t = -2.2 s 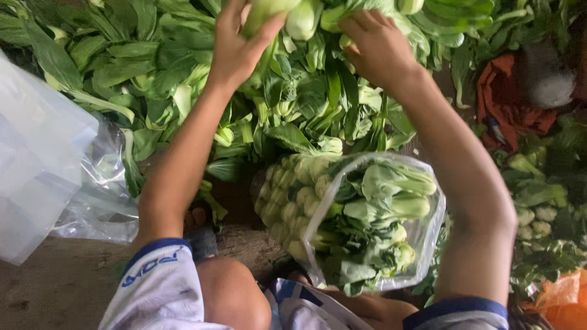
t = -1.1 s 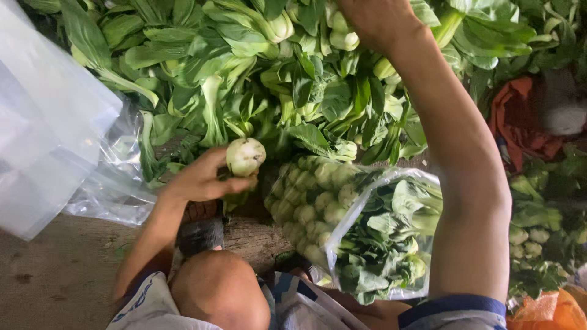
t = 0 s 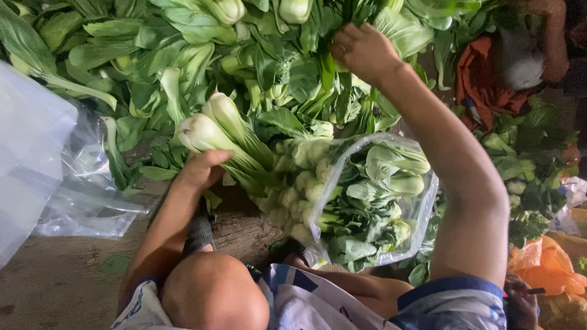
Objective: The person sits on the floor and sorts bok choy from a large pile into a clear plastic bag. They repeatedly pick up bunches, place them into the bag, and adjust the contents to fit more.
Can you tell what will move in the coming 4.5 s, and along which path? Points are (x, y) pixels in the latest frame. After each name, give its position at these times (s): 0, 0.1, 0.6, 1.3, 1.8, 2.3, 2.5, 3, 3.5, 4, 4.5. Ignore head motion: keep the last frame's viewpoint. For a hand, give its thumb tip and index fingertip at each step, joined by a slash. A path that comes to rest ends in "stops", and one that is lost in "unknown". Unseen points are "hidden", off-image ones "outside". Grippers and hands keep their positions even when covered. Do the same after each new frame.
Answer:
clear plastic bag filled with bok choy: (353, 202) (353, 202) (353, 202) (353, 202) (353, 202) (353, 202) (347, 194) (346, 203) (343, 201) (335, 205) (335, 205)
bunch of bok choy: (227, 142) (229, 142) (239, 132) (285, 130) (416, 234) (478, 272) (434, 255) (338, 237) (376, 246) (361, 242) (361, 242)
bunch of bok choy: hidden hidden hidden hidden hidden hidden hidden hidden hidden (261, 92) (273, 126)
left hand: (228, 152)/(231, 131) (227, 155)/(234, 128) (197, 124)/(225, 95) (297, 172)/(299, 121) (422, 301)/(461, 241) (348, 227)/(334, 179) (317, 227)/(308, 213) (320, 259)/(320, 257) (333, 267)/(323, 272) (277, 94)/(236, 73) (280, 139)/(263, 108)
right hand: (350, 59)/(336, 48) (352, 59)/(341, 49) (352, 53)/(354, 29) (305, 185)/(338, 104) (399, 248)/(441, 190) (443, 288)/(497, 231) (407, 288)/(440, 222) (325, 271)/(341, 206) (315, 264)/(321, 215) (361, 190)/(350, 163) (254, 86)/(234, 64)

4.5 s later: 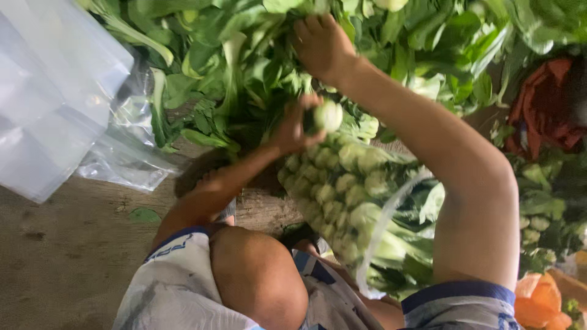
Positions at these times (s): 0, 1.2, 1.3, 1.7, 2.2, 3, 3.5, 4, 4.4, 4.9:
clear plastic bag filled with bok choy: (367, 211) (367, 211) (367, 211) (367, 211) (367, 211) (359, 221) (361, 232) (355, 223) (348, 205) (360, 214)
bunch of bok choy: (323, 116) (553, 194) (564, 214) (434, 135) (452, 174) (404, 208) (367, 219) (388, 221) stops
right hand: (312, 68)/(297, 39) (536, 193)/(567, 173) (566, 221)/outside (493, 205)/(547, 174) (405, 225)/(533, 200) (374, 238)/(439, 198) (349, 246)/(388, 193) (433, 221)/(432, 193) (428, 205)/(430, 195) (422, 269)/(419, 272)

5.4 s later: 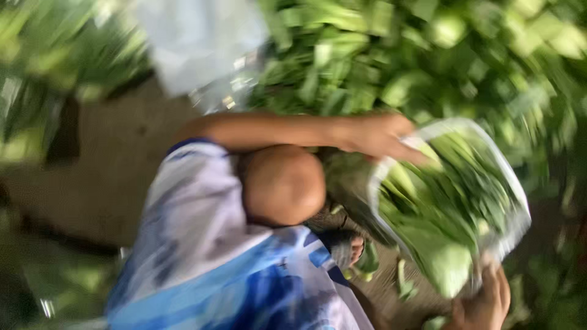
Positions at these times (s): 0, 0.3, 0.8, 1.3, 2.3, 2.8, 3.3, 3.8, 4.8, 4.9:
clear plastic bag filled with bok choy: (436, 202) (455, 196) (353, 73) (117, 33) (55, 116) stops
empty clear plastic bag: (202, 41) (202, 41) (202, 41) (202, 41) (202, 41) (195, 53) (191, 41) outside (371, 257) (380, 261)
left hand: (420, 164)/(405, 164) (447, 135)/(430, 147) (223, 3)/(248, 9) outside outside (199, 68)/(192, 64) (210, 50)/(185, 49) (248, 15)/outside (289, 258)/(288, 255) (305, 231)/(303, 229)
right hand: (475, 269)/(484, 251) (581, 200)/(581, 180) (532, 72)/(522, 76) outside (247, 14)/(249, 24) (320, 178)/(324, 167) (314, 227)/(313, 211) (351, 193)/(352, 184) (407, 297)/(416, 283) (405, 306)/(418, 292)

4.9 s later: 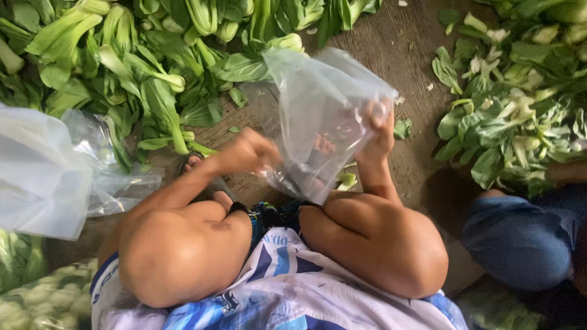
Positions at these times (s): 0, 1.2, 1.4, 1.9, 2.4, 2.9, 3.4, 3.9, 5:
empty clear plastic bag: (326, 119) (338, 98) (329, 85) (309, 77) (302, 96) (302, 103) (297, 118) (323, 85) (311, 98)
left hand: (267, 166)/(266, 166) (255, 85)/(270, 89) (258, 78)/(267, 83) (258, 84)/(271, 85) (279, 117)/(281, 121) (269, 95)/(267, 98) (247, 95)/(241, 74) (261, 99)/(254, 97) (222, 80)/(210, 78)
right hand: (377, 124)/(376, 104) (426, 87)/(419, 84) (433, 55)/(434, 48) (288, 132)/(285, 113) (302, 120)/(309, 118) (324, 101)/(327, 105) (342, 97)/(353, 74) (381, 69)/(383, 61) (382, 84)/(386, 74)

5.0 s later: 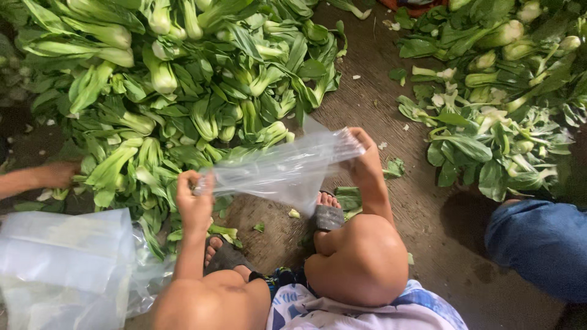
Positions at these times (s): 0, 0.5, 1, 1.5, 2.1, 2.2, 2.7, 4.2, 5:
empty clear plastic bag: (284, 170) (285, 178) (291, 61) (330, 92) (289, 127) (320, 157) (281, 145) (287, 139) (280, 141)
left hand: (210, 176)/(200, 177) (221, 179)/(207, 189) (182, 122)/(170, 131) (179, 122)/(184, 113) (201, 142)/(199, 139) (185, 160)/(183, 156) (234, 189)/(237, 186) (234, 198)/(234, 191) (228, 183)/(233, 182)
right hand: (345, 141)/(346, 132) (334, 145)/(336, 133) (352, 83)/(365, 64) (378, 95)/(374, 94) (376, 135)/(371, 124) (375, 152)/(370, 136) (352, 183)/(353, 172) (362, 176)/(367, 161) (348, 176)/(341, 165)

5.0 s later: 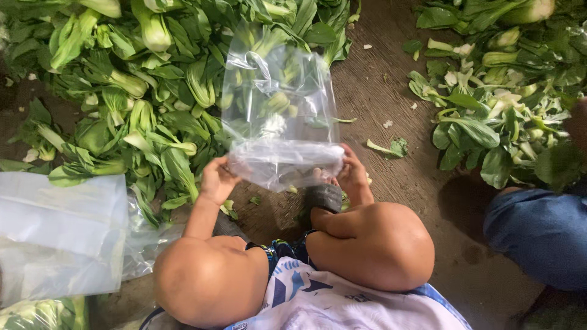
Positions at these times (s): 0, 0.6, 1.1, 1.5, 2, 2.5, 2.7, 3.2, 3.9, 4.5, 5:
empty clear plastic bag: (280, 115) (273, 114) (273, 117) (275, 110) (286, 127) (275, 141) (282, 141) (284, 140) (274, 130) (275, 137) (283, 145)
left hand: (223, 157)/(229, 155) (214, 155)/(209, 157) (213, 157)/(204, 168) (216, 163)/(213, 155) (234, 181)/(236, 178) (192, 166)/(186, 174) (212, 175)/(206, 168) (216, 160)/(223, 158) (208, 158)/(199, 161) (215, 159)/(213, 164) (236, 169)/(227, 166)
right hand: (347, 156)/(342, 144) (349, 154)/(354, 145) (349, 157)/(353, 149) (348, 151)/(354, 142) (377, 151)/(373, 136) (346, 165)/(348, 150) (342, 162)/(357, 146) (354, 146)/(348, 136) (351, 155)/(351, 146) (335, 146)/(333, 136) (347, 156)/(354, 142)

